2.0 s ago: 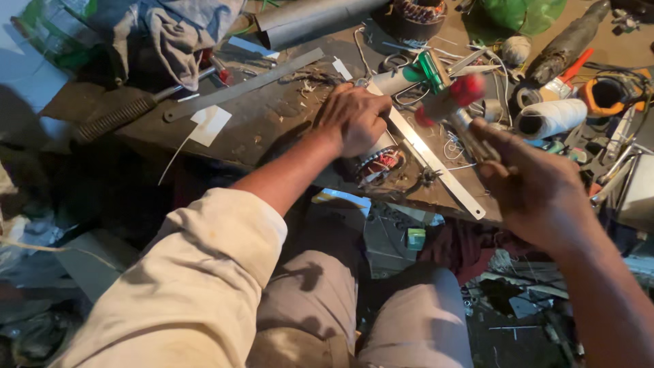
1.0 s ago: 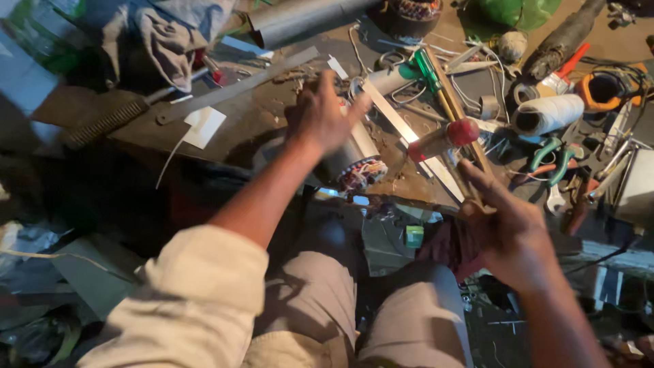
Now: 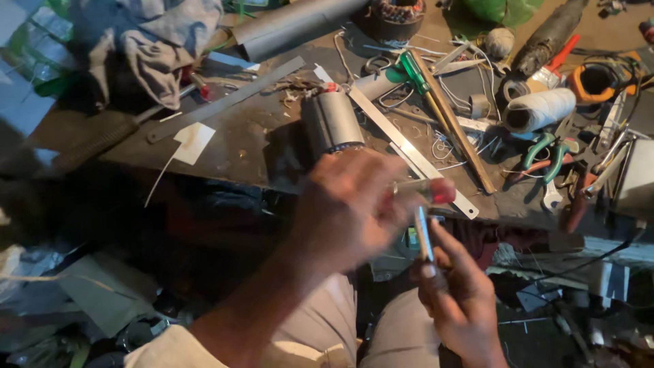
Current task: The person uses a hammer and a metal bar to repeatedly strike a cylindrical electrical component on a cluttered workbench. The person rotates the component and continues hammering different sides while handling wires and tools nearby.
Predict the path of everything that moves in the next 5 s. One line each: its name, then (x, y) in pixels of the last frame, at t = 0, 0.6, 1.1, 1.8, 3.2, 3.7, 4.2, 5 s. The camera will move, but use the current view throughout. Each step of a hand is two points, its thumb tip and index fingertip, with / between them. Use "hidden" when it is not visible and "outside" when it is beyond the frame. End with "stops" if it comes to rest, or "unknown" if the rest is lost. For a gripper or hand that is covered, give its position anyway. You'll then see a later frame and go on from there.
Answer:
red-tipped mallet with metal handle: (425, 243) outside outside outside (387, 122) (432, 98) (387, 153) (372, 168)
cylindrical motor stator with windings: (332, 125) (332, 125) (332, 125) (332, 125) (336, 138) (337, 138) (329, 140) (332, 130)
left hand: (419, 205)/(399, 170) (392, 333)/(372, 307) outside/(366, 345) outside/(411, 333) (343, 98)/(339, 90) (338, 100)/(337, 92) (334, 94)/(336, 85) (331, 97)/(336, 88)
right hand: (429, 272)/(434, 227) (397, 351)/(389, 324) outside/(387, 357) outside/(390, 358) (421, 169)/(402, 128) (423, 155)/(421, 104) (414, 182)/(397, 145) (395, 216)/(373, 168)

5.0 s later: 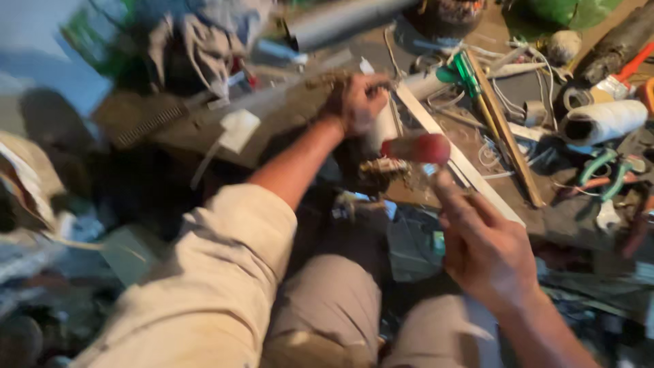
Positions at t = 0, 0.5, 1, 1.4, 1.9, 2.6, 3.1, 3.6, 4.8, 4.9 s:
red-tipped mallet with metal handle: (446, 186) (479, 209) (456, 154) stops
cylindrical motor stator with windings: (378, 133) (377, 146) (373, 148) (377, 154) (354, 144) (375, 141) (372, 138) (371, 130) (361, 137) (359, 142)
left hand: (385, 99)/(389, 90) (388, 95)/(382, 97) (378, 94)/(373, 94) (381, 99)/(376, 102) (366, 93)/(354, 110) (370, 98)/(365, 112) (375, 77)/(369, 98) (364, 84)/(368, 92) (365, 83)/(350, 108) (367, 89)/(353, 108)
right hand: (451, 233)/(437, 183) (483, 236)/(490, 203) (457, 168)/(459, 146) (440, 155)/(450, 141) (450, 165)/(447, 163) (389, 54)/(403, 27) (362, 51)/(372, 5) (342, 101)/(366, 40) (417, 65)/(440, 13) (385, 49)/outside

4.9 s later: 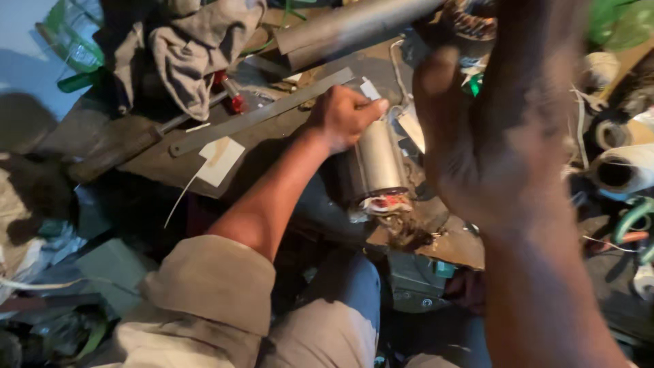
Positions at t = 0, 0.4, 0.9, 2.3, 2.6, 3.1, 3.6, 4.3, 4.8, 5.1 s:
cylindrical motor stator with windings: (372, 158) (372, 143) (376, 153) (362, 147) (361, 142) (359, 167) stops
left hand: (385, 103)/(366, 121) (396, 98)/(376, 108) (398, 93)/(381, 95) (381, 102)/(372, 105) (388, 90)/(374, 83) (383, 259)/(358, 184) (373, 294)/(327, 189) (363, 308)/(324, 190) (331, 175)/(335, 152) (302, 241)/(305, 223)
right hand: (415, 89)/(483, 3) (323, 105)/outside (519, 156)/(533, 113) (386, 220)/(392, 200) (392, 230)/(394, 201) outside/(413, 346) (406, 367)/(414, 344) (408, 357)/(416, 338) (539, 301)/(545, 291) (518, 244)/(538, 237)

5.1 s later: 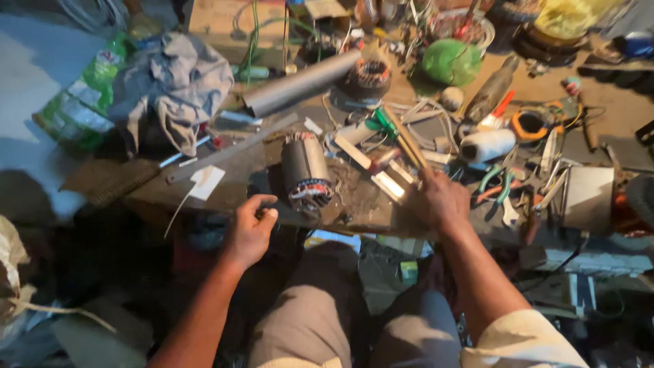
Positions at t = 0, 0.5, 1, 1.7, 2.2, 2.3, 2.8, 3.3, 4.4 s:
red-tipped mallet with metal handle: (405, 178) (405, 178) (405, 178) (405, 178) (405, 178) (405, 178) (405, 178) (405, 178) (423, 187)
cylindrical motor stator with windings: (306, 169) (306, 169) (306, 169) (306, 169) (308, 158) (309, 158) (307, 162) (318, 157) (329, 160)
shiny flat steel ruler: (368, 167) (377, 168) (382, 173) (345, 217) (318, 231) (318, 231) (324, 234) (341, 237) (418, 136)
left hand: (275, 210)/(275, 201) (269, 237)/(268, 226) (288, 231)/(286, 216) (285, 148)/(287, 155) (305, 152)/(294, 137) (304, 154)/(298, 141) (299, 149)/(300, 141) (303, 146)/(306, 138) (319, 156)/(318, 135)
right hand: (409, 185)/(420, 179) (404, 194)/(410, 179) (405, 189)/(411, 186) (351, 246)/(347, 229) (318, 260)/(323, 219) (318, 260)/(322, 218) (326, 260)/(329, 219) (339, 264)/(342, 224) (448, 197)/(439, 168)

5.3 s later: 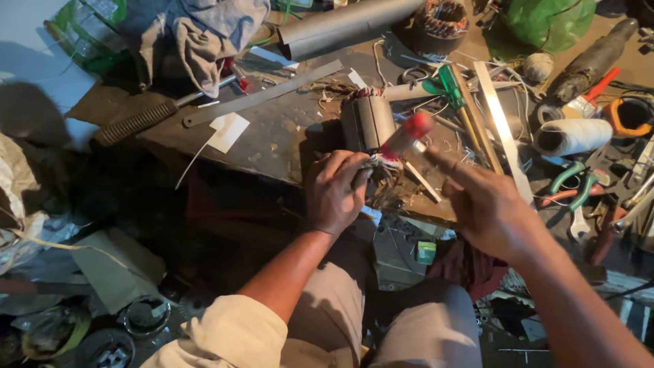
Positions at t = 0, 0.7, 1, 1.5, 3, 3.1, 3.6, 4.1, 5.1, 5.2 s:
red-tipped mallet with metal handle: (437, 162) (420, 174) (467, 164) (437, 180) (432, 170) (420, 177) (415, 168) (438, 164) (484, 200) (484, 200)
cylindrical motor stator with windings: (368, 125) (366, 130) (378, 131) (354, 136) (335, 132) (330, 134) (327, 125) (330, 126) (327, 140) (329, 146)
left hand: (368, 169)/(367, 158) (359, 174)/(364, 156) (369, 184)/(382, 163) (356, 176)/(340, 174) (345, 185)/(338, 171) (347, 184)/(344, 167) (333, 180)/(347, 159) (340, 176)/(344, 163) (322, 193)/(316, 169) (325, 190)/(320, 169)
right hand: (461, 193)/(437, 144) (452, 205)/(423, 157) (491, 205)/(472, 156) (455, 212)/(443, 170) (438, 203)/(433, 159) (429, 207)/(422, 164) (419, 191)/(410, 150) (427, 191)/(425, 151) (365, 188)/(369, 170) (364, 188)/(369, 172)

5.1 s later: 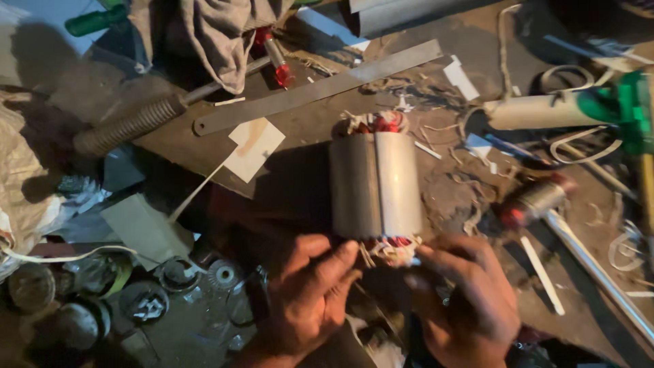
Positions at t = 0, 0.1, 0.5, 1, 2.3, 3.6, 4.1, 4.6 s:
red-tipped mallet with metal handle: (597, 271) (597, 271) (597, 271) (597, 271) (597, 271) (561, 255) outside (513, 275)
cylindrical motor stator with windings: (375, 186) (376, 189) (377, 213) (380, 207) (339, 202) (444, 208) (440, 209) (449, 205)
left hand: (353, 269)/(348, 244) (358, 266)/(354, 246) (355, 259)/(350, 245) (374, 278)/(365, 254) (351, 256)/(306, 193) (459, 276)/(448, 192) (456, 278)/(442, 193) (451, 273)/(437, 185)
right hand: (418, 275)/(431, 256) (416, 268)/(430, 253) (416, 291)/(432, 259) (428, 285)/(445, 256) (381, 275)/(379, 247) (613, 340)/(628, 289) (616, 337)/(618, 289) (578, 360)/(579, 315)

